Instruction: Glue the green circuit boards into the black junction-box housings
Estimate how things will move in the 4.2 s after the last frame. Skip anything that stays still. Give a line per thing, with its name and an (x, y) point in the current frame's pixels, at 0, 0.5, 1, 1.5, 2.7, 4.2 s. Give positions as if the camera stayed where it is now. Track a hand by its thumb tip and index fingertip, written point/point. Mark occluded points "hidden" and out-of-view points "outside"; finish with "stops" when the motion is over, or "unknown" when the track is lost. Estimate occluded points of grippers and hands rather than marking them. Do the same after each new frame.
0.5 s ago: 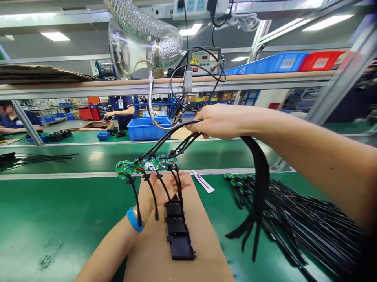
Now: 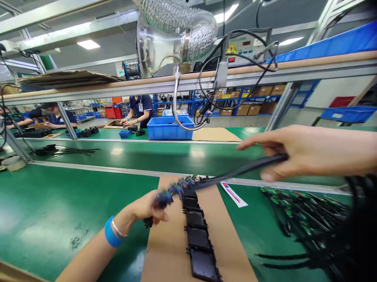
bunch of green circuit boards with black cables: (194, 185) (215, 230) hidden hidden hidden hidden
round green circuit board with cables: hidden hidden (197, 200) (191, 193) (187, 187) (187, 187)
round green circuit board with cables: hidden hidden (208, 236) (208, 236) (192, 199) (189, 199)
round green circuit board with cables: hidden hidden (212, 259) (212, 259) (212, 259) (197, 221)
left hand: (170, 224)/(167, 206) (184, 244)/(191, 223) (172, 199)/(171, 207) (170, 190)/(169, 191) (173, 200)/(172, 205) (180, 213)/(181, 218)

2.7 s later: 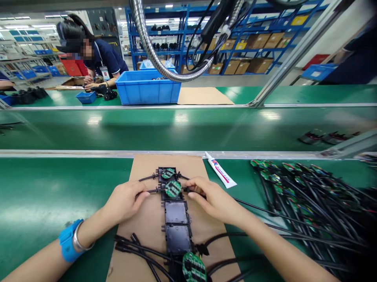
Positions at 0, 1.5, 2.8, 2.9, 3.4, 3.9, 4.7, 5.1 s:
round green circuit board with cables: (194, 268) (177, 217) (175, 214) stops
round green circuit board with cables: hidden outside (180, 243) (176, 244) (174, 243) stops
round green circuit board with cables: hidden hidden hidden hidden outside outside (168, 281) outside
left hand: (147, 193)/(146, 198) (154, 213)/(156, 216) (144, 235)/(142, 240) (141, 235)/(140, 241) (148, 272)/(149, 269) (129, 279)/outside (113, 276)/outside (123, 259)/(122, 264)
right hand: (191, 195)/(186, 191) (197, 214)/(191, 212) (200, 240)/(189, 228) (197, 242)/(188, 229) outside (217, 267)/(218, 278) (202, 270)/(201, 279) (219, 212)/(216, 214)

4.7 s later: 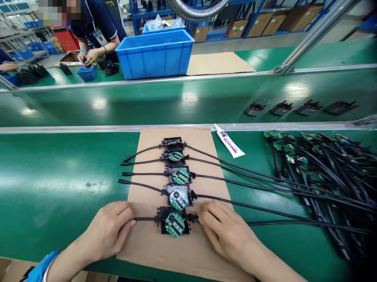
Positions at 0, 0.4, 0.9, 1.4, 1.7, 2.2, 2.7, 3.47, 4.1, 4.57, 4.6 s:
white glue tube: (229, 143) (229, 143) (212, 133) (186, 124) (184, 117) (186, 113) (164, 124) (171, 124) (173, 121) (185, 113) (185, 115)
left hand: (130, 219)/(130, 224) (137, 208)/(137, 210) (190, 146)/(189, 141) (188, 124)/(185, 131) (187, 111)/(187, 122) (177, 163)/(181, 150) (178, 164)/(181, 151) (179, 165)/(181, 152) (179, 165)/(181, 153) (177, 175)/(183, 162) (177, 178)/(184, 165)
right hand: (206, 218)/(204, 225) (226, 175)/(222, 177) (214, 134)/(216, 140) (188, 133)/(185, 139) (183, 139)/(186, 115) (192, 87)/(187, 95) (164, 102)/(164, 116) (170, 105)/(170, 120) (174, 102)/(172, 117) (189, 92)/(185, 110) (190, 92)/(186, 111)

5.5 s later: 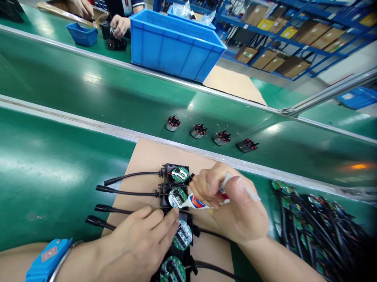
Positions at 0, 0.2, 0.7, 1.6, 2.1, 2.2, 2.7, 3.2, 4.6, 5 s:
round green circuit board with cables: (173, 270) (173, 270) (173, 270) (173, 270) (173, 270) (173, 270) (169, 276) (170, 278) (169, 270) (169, 270)
white glue tube: (212, 200) (211, 195) (231, 207) (217, 266) (213, 245) (214, 247) outside outside hidden hidden
left hand: (167, 252)/(180, 220) (168, 254)/(180, 222) (169, 267)/(183, 240) outside/(182, 269) outside/(182, 268) outside/(182, 267) outside outside outside outside
right hand: (234, 176)/(216, 198) (236, 172)/(218, 192) (275, 187)/(243, 209) (260, 259)/(227, 273) (247, 233)/(219, 250) (254, 238)/(224, 255) unknown

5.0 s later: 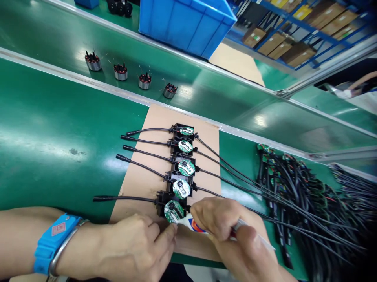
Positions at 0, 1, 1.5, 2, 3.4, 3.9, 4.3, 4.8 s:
round green circuit board with cables: (174, 211) (176, 214) (176, 214) (176, 214) (175, 207) (173, 206) (170, 205) (178, 207)
white glue tube: (212, 229) (237, 242) (202, 173) (238, 141) (244, 149) stops
left hand: (163, 257)/(176, 241) (173, 273)/(190, 259) (276, 204)/(237, 181) (150, 203)/(166, 192) (160, 206)/(164, 207) (159, 208)/(158, 213) (150, 205)/(143, 208) (171, 227)/(179, 219)

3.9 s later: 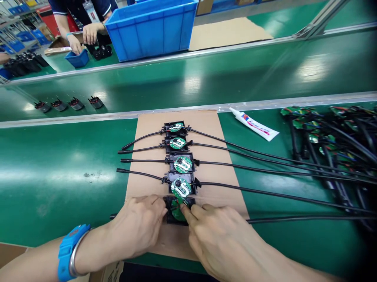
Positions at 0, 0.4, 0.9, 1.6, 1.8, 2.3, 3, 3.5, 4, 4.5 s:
left hand: (160, 213)/(162, 219) (157, 212)/(152, 216) (173, 232)/(184, 222) (171, 233)/(191, 219) (178, 239)/(191, 217) (177, 240)/(195, 216) (155, 189)/(161, 191) (162, 183)/(165, 187) (163, 184)/(171, 182) (169, 186)/(175, 184)
right hand: (193, 227)/(186, 217) (191, 226)/(183, 213) (212, 229)/(205, 229) (209, 217)/(208, 230) (206, 222)/(200, 228) (208, 214)/(197, 217) (221, 206)/(207, 202) (203, 198)/(193, 194) (193, 197)/(182, 183) (199, 200)/(189, 188)

